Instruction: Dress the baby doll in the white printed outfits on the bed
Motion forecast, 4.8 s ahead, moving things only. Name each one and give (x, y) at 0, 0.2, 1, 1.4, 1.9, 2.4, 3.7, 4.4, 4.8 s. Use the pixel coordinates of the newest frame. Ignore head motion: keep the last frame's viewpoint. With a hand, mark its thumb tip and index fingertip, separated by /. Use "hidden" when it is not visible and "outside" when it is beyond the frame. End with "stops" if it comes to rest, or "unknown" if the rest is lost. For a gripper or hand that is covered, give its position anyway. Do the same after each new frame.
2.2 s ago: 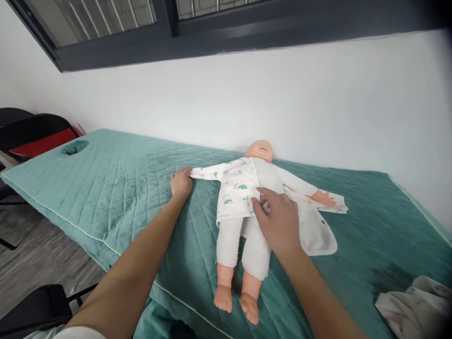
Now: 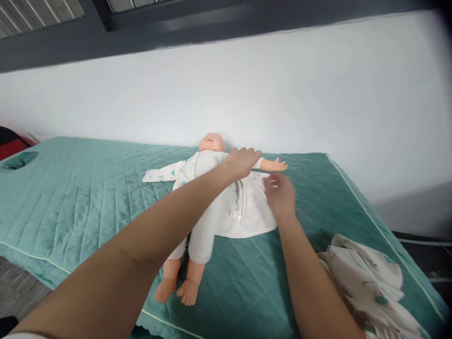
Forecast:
baby doll: (205, 179) (203, 171) (198, 173) (197, 176) (197, 175) hidden (196, 194) stops
white printed baby shirt: (244, 202) (242, 204) (246, 197) (248, 192) (249, 192) (232, 179) (212, 179) (197, 181) (200, 182)
left hand: (244, 164)/(255, 158) (241, 165)/(250, 159) (238, 169)/(242, 167) (236, 173)/(241, 170) (239, 172)/(240, 171) unknown
right hand: (267, 179)/(272, 176) (250, 186)/(260, 188) unknown

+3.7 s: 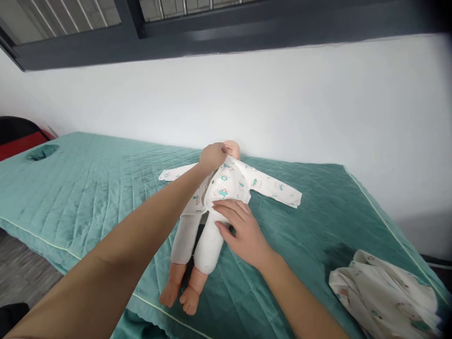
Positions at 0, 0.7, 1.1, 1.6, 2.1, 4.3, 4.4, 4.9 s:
white printed baby shirt: (230, 185) (216, 185) (217, 186) (220, 187) (221, 189) (243, 200) stops
left hand: (222, 155)/(227, 154) (184, 208)/(191, 202) (186, 224)/(191, 207) (186, 217)/(192, 207) (179, 217)/(184, 211) (164, 203)/(167, 221) (163, 205)/(166, 223) (177, 191)/(176, 185)
right hand: (219, 220)/(211, 209) (225, 218)/(215, 207) (238, 222)/(228, 206) (245, 223)/(243, 214) (252, 233)/(252, 223) (253, 243)/(251, 246) (246, 253)/(245, 253) (256, 225)/(265, 214)

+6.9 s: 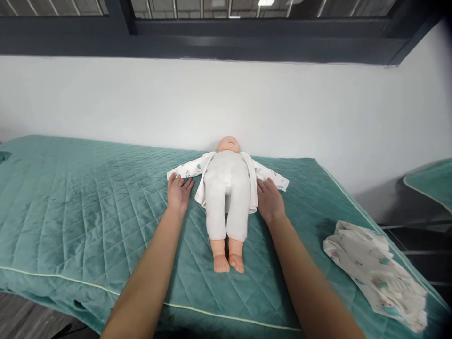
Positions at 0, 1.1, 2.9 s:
left hand: (181, 174)/(176, 171) (170, 171)/(169, 169) (181, 180)/(177, 173)
right hand: (269, 180)/(271, 177) (285, 177)/(293, 171) (267, 188)/(270, 178)

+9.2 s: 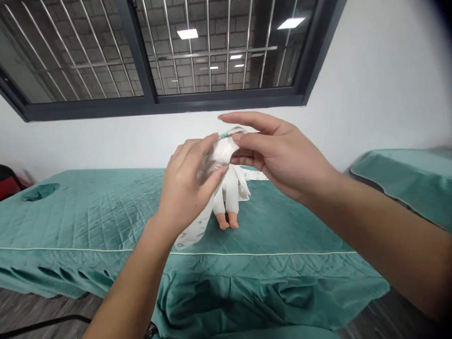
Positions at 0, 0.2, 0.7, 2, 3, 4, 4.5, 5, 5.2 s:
white printed baby pants: (215, 174) (234, 203) (229, 199) (223, 220) (223, 213) (226, 233) (227, 226) (225, 218) (227, 218)
left hand: (227, 168)/(225, 139) (219, 159)/(223, 137) (228, 158)/(227, 168) (231, 190)/(236, 192) (222, 187)/(226, 184) (235, 216)/(238, 216) (234, 216)/(239, 208) (227, 200)/(228, 197) (231, 207)/(232, 197)
right hand: (235, 138)/(223, 119) (234, 147)/(223, 135) (242, 141)/(258, 153) (232, 193)/(230, 195) (226, 206)/(217, 202) (236, 219)/(232, 214) (241, 214)/(241, 205) (240, 201)/(240, 195) (245, 201)/(243, 197)

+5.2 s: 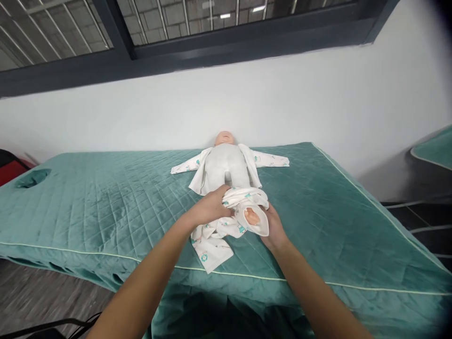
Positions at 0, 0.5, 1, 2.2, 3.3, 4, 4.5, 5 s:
white printed baby pants: (226, 223) (227, 206) (224, 201) (218, 205) (218, 206) (216, 202) (222, 201) (229, 212)
left hand: (231, 212)/(235, 196) (231, 185)/(234, 180) (224, 184)/(221, 177) (212, 185)/(208, 185) (206, 175)/(211, 181) (207, 184)/(209, 184) (213, 188)/(219, 185) (215, 195)/(218, 193)
right hand: (252, 203)/(250, 196) (252, 192)/(251, 186) (249, 189)/(245, 178) (216, 196)/(215, 192) (213, 191)/(213, 193) (220, 205)/(218, 202) (220, 185)/(218, 182) (219, 195)/(219, 193)

